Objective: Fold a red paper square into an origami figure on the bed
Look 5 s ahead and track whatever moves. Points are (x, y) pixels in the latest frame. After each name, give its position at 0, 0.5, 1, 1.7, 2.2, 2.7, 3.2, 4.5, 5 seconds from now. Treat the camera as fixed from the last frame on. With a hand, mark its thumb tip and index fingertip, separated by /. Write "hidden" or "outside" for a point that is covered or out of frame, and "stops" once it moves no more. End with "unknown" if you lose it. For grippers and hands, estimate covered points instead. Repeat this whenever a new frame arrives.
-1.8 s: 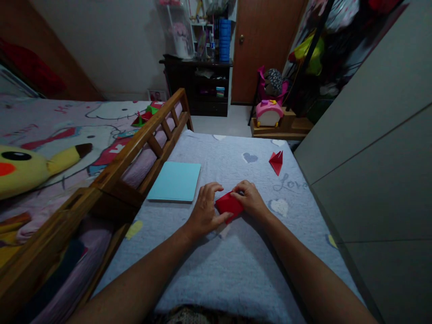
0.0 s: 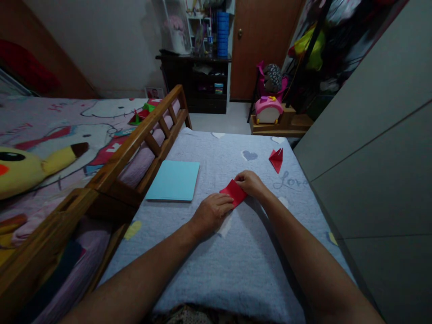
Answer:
left hand: (231, 209)/(237, 209) (232, 214)/(236, 212) (232, 214)/(235, 211) (231, 215)/(237, 208) (228, 216)/(237, 208) (229, 217)/(235, 211) (230, 218)/(237, 210) (222, 213)/(229, 204) (217, 206)/(224, 196)
right hand: (235, 183)/(233, 185) (236, 183)/(233, 185) (236, 181)/(235, 181) (242, 215)/(233, 208) (242, 217)/(232, 205) (246, 212)/(243, 201) (239, 219)/(233, 204) (233, 221)/(230, 216) (233, 223)/(231, 218)

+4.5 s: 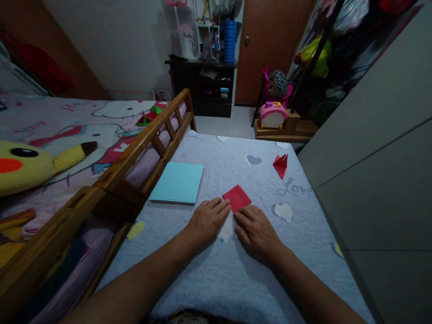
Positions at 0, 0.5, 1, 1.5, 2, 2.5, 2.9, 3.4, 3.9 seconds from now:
left hand: (225, 217)/(232, 208) (219, 210)/(227, 201) (232, 221)/(236, 215) (234, 227)/(240, 218) (234, 226)/(241, 218) (237, 229)/(243, 226) (235, 228)/(242, 226) (231, 206)/(225, 191) (231, 209)/(229, 195)
right hand: (236, 226)/(233, 221) (235, 228)/(233, 223) (243, 224)/(234, 215) (243, 221)/(237, 211) (248, 212)/(245, 203) (228, 218)/(223, 206) (232, 201)/(230, 185) (246, 205)/(247, 199) (247, 204)/(245, 201)

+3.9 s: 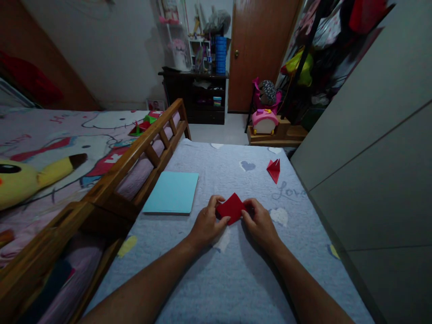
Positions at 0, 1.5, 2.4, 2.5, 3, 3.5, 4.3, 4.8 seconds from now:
left hand: (227, 217)/(225, 202) (227, 213)/(228, 212) (228, 214)/(227, 213) (228, 213)/(228, 212) (230, 210)/(226, 206) (231, 213)/(228, 210) stops

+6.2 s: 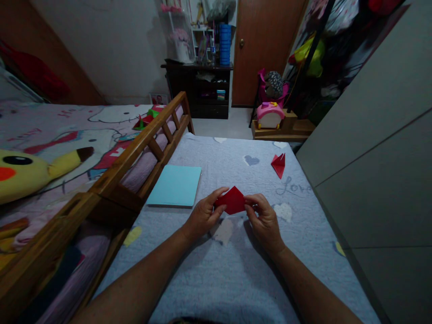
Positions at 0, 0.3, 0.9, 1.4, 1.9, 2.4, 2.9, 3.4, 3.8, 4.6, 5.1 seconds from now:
left hand: (225, 206)/(229, 190) (225, 207)/(230, 197) (224, 215)/(228, 198) (227, 215)/(230, 213) (223, 210)/(227, 195) (227, 213)/(226, 194) (223, 208)/(227, 204) (224, 210)/(228, 210) (225, 210)/(227, 207) (228, 212)/(228, 207) (228, 213)/(231, 207)
right hand: (247, 206)/(243, 200) (247, 206)/(240, 202) (245, 208)/(239, 206) (245, 210)/(239, 207) (244, 212)/(237, 208) (246, 211)/(238, 207) (242, 213)/(237, 214) (243, 219)/(237, 220) (240, 220)/(237, 217) (246, 218)/(238, 214) (251, 212)/(241, 210)

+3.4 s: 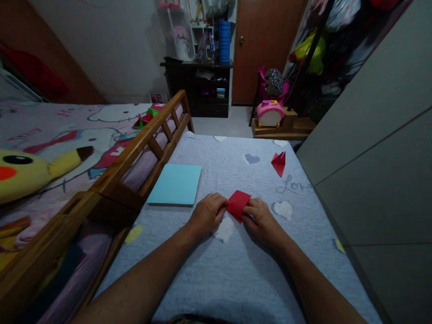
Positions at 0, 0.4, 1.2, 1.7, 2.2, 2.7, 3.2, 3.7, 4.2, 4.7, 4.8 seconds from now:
red folded paper square: (238, 204) (237, 205) (237, 204) (234, 197) (234, 196) (228, 195) (232, 196) stops
left hand: (225, 208)/(228, 208) (225, 208)/(228, 206) (229, 210)/(229, 205) (229, 212)/(232, 206) (231, 211)/(228, 186) (231, 206)/(231, 204) (231, 204)/(231, 205) (234, 207)/(233, 205) (234, 207)/(234, 207) (234, 205)/(235, 203) (234, 206)/(235, 204)
right hand: (244, 217)/(238, 218) (241, 218)/(237, 215) (247, 216)/(238, 212) (251, 210)/(241, 208) (251, 209)/(241, 207) (248, 205)/(250, 199) (246, 203)/(251, 199) (246, 203)/(248, 202) (248, 204)/(249, 203) stops

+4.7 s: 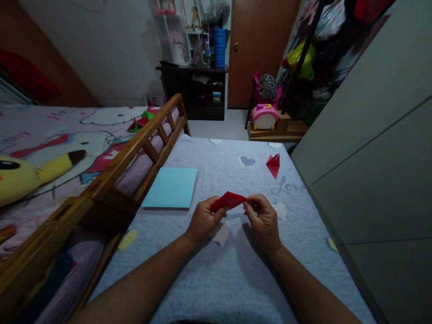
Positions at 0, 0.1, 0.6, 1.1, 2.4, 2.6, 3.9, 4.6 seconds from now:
left hand: (229, 207)/(230, 205) (229, 208)/(230, 206) (228, 207)/(231, 207) (229, 208)/(229, 208) (230, 207)/(229, 207) (229, 207)/(228, 207) (229, 208)/(228, 207) (230, 213)/(228, 193)
right hand: (245, 203)/(245, 204) (245, 203)/(244, 202) (242, 204)/(243, 202) (243, 205)/(244, 203) (244, 204)/(242, 201) (244, 206)/(241, 204) (243, 209)/(238, 203) (241, 211)/(238, 191)

